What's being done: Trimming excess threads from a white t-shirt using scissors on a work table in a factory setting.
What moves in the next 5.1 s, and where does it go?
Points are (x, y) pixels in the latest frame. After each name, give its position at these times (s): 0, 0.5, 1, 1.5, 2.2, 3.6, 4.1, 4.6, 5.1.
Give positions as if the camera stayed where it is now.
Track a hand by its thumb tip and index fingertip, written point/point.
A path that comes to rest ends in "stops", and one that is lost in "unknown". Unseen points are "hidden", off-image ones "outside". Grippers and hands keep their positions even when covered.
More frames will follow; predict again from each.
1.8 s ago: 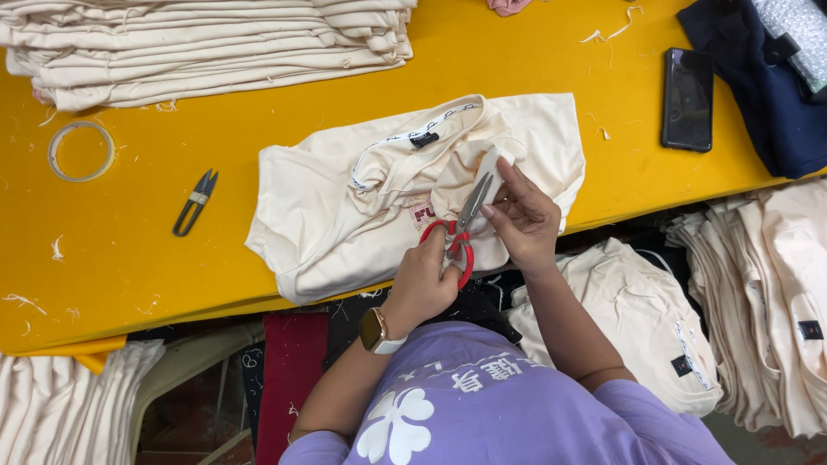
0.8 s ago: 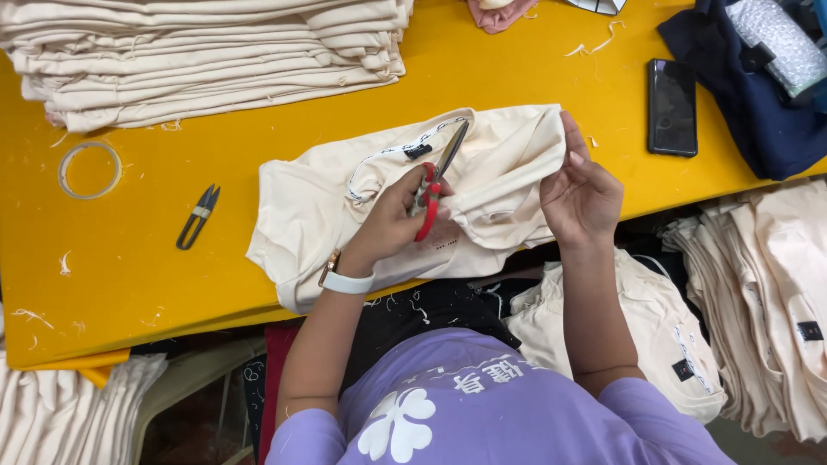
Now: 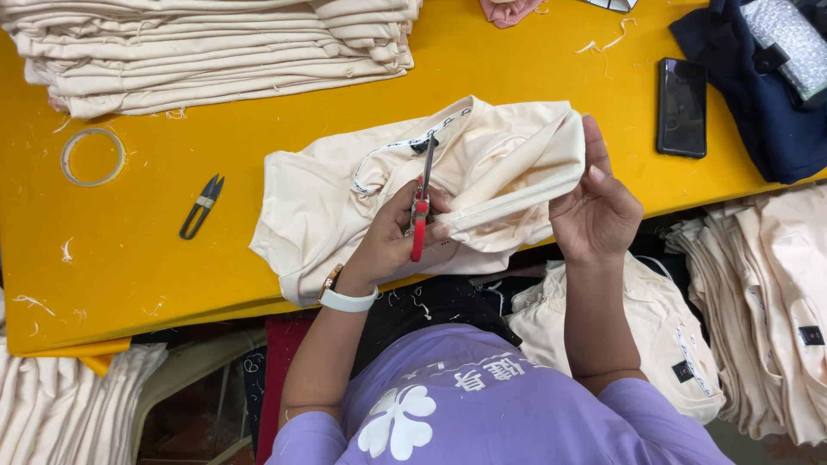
red-handled scissors: (421, 203) (418, 202) (390, 203) (418, 197) (408, 195) (387, 176) (328, 207) stops
small black thread snips: (202, 207) (202, 207) (202, 207) (202, 207) (202, 207) (202, 207) (202, 207) (357, 214) (408, 193)
left hand: (445, 229)/(445, 205) (437, 219)/(430, 197) (415, 215)/(404, 198) (429, 226)/(425, 200) (439, 213)/(424, 194) (424, 197)/(405, 175) (281, 194)/(282, 200) (394, 212)/(388, 201) (438, 199)/(432, 196)
right hand: (593, 174)/(589, 123) (480, 212)/(462, 206) (452, 218)/(454, 211) (466, 208)/(467, 204) (459, 215)/(466, 189) (451, 216)/(462, 181) (445, 213)/(452, 174) (447, 216)/(467, 172) (452, 221)/(475, 180)

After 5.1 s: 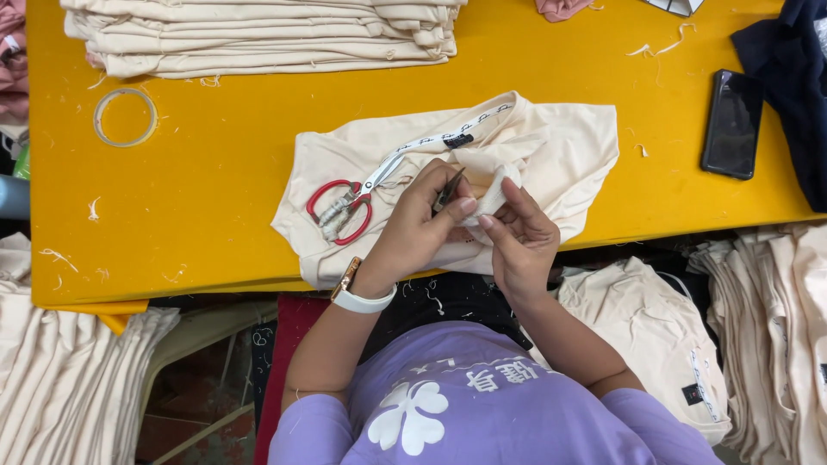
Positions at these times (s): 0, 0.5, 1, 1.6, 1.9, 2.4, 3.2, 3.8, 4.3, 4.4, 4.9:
small black thread snips: (446, 191) (436, 198) (439, 196) (446, 204) (440, 213) (443, 226) (436, 221) (436, 212) stops
left hand: (475, 200)/(470, 196) (470, 201)/(462, 190) (464, 197)/(455, 194) (468, 197)/(468, 204) (471, 209)/(458, 206) (471, 227)/(454, 224) (466, 224)/(458, 214) (469, 218)/(464, 209) (469, 213)/(462, 204) (469, 208)/(464, 206) (466, 215)/(454, 207)
right hand: (481, 221)/(511, 182) (486, 217)/(507, 177) (485, 213)/(496, 181) (490, 212)/(512, 209) (492, 214)/(505, 208) (492, 196)/(500, 194) (479, 220)/(490, 201) (479, 223)/(494, 203) (479, 220)/(493, 202) (477, 221)/(492, 202) (480, 214)/(490, 198)

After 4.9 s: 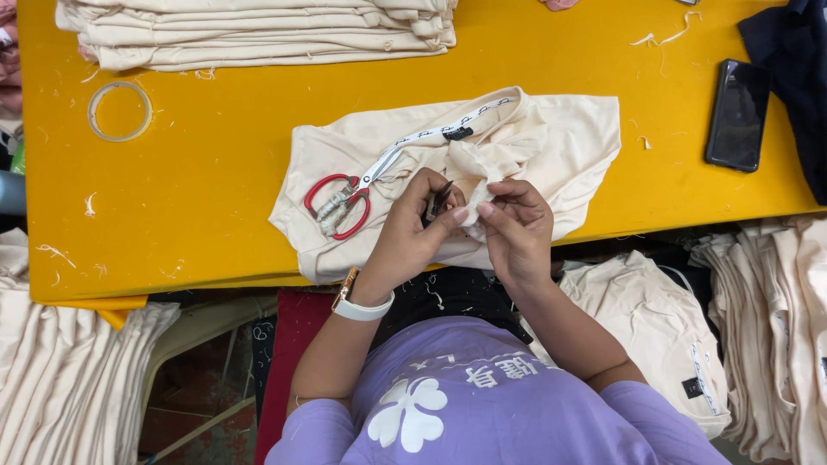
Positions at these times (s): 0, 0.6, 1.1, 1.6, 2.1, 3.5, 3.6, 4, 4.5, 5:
small black thread snips: (438, 201) (452, 212) (439, 191) (436, 189) (426, 203) (438, 196) (441, 193) (439, 197) (439, 204) (428, 207)
left hand: (466, 208)/(454, 200) (475, 217)/(464, 213) (464, 183)/(468, 188) (465, 178)/(462, 183) (463, 200)/(448, 192) (472, 206)/(464, 198) (470, 199)/(464, 196) (471, 204)/(467, 197) (467, 209)/(466, 207) (455, 207)/(454, 200)
right hand: (480, 207)/(491, 191) (481, 197)/(488, 185) (473, 201)/(487, 168) (483, 201)/(495, 182) (477, 208)/(483, 186) (474, 213)/(489, 187) (474, 214)/(488, 185) stops

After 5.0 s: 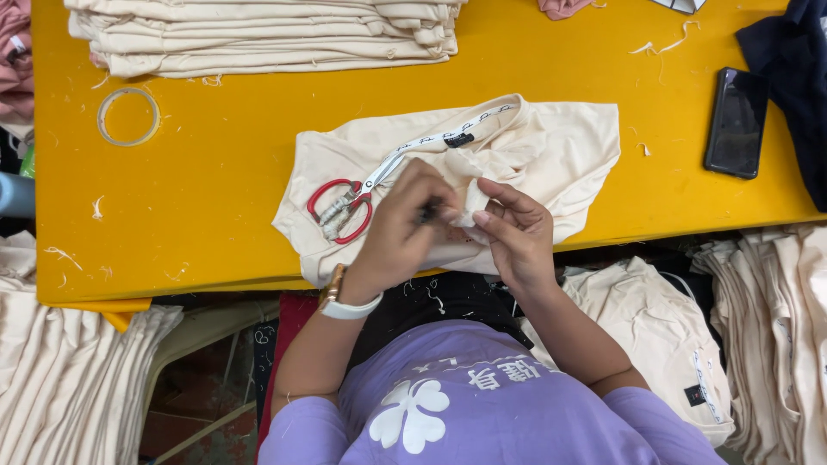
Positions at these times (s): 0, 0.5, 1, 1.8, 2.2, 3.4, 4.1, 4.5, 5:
small black thread snips: (429, 211) (454, 213) (442, 204) (450, 212) (449, 216) (430, 210) (427, 210) (442, 207) (433, 224)
left hand: (456, 211)/(455, 204) (466, 226)/(458, 199) (464, 220)/(458, 190) (467, 218)/(469, 203) (449, 221)/(466, 210) (459, 216)/(458, 211) (447, 220)/(434, 187) (443, 216)/(439, 201) (469, 226)/(457, 224)

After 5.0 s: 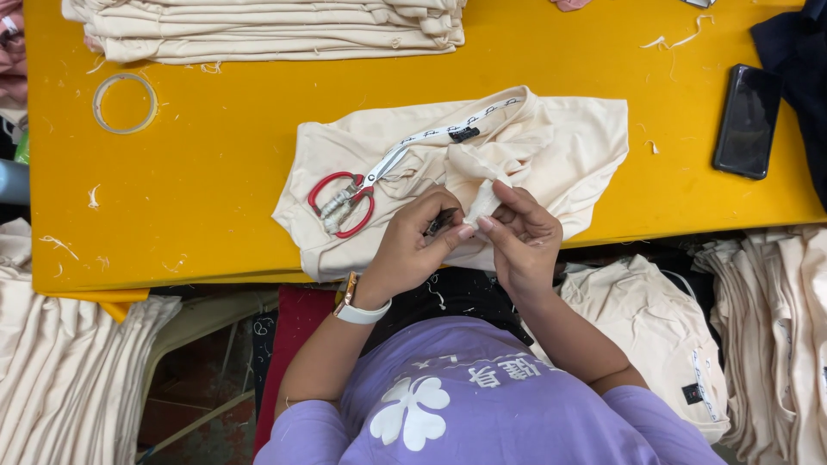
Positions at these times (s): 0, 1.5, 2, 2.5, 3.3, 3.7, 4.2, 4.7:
small black thread snips: (438, 223) (441, 204) (424, 197) (433, 211) (436, 199) (450, 216) (321, 170) (231, 221)
left hand: (475, 227)/(463, 224) (469, 207)/(464, 204) (455, 202)/(451, 197) (471, 217)/(467, 202) (461, 205)/(453, 201) (460, 223)/(448, 211) (337, 174)/(320, 157) (336, 220)/(338, 208)

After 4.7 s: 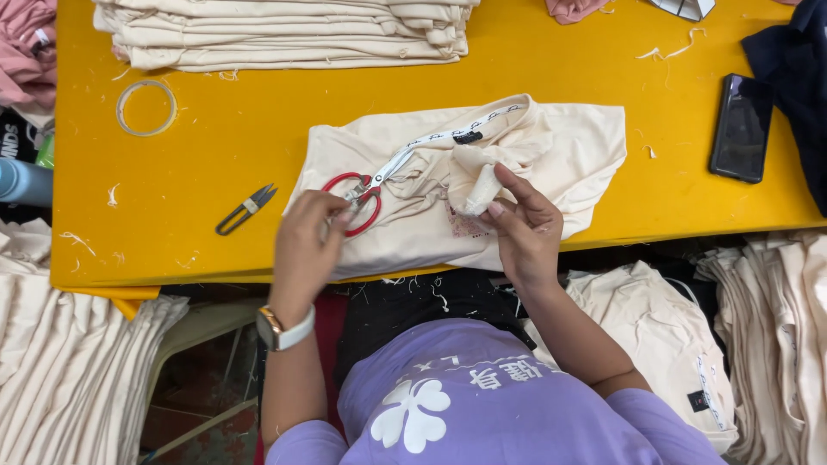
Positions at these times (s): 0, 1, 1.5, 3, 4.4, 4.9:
red-handled scissors: (368, 187) (368, 187) (368, 187) (368, 187) (394, 212) (336, 170)
left hand: (346, 217)/(348, 206) (470, 237)/(488, 237) (465, 221)/(465, 221) (460, 230)/(462, 204) (360, 219)/(381, 198) (328, 200)/(318, 168)
right hand: (491, 210)/(501, 172) (494, 229)/(508, 189) (482, 231)/(503, 188) (472, 221)/(488, 180) (464, 219)/(481, 175) (467, 216)/(483, 171)

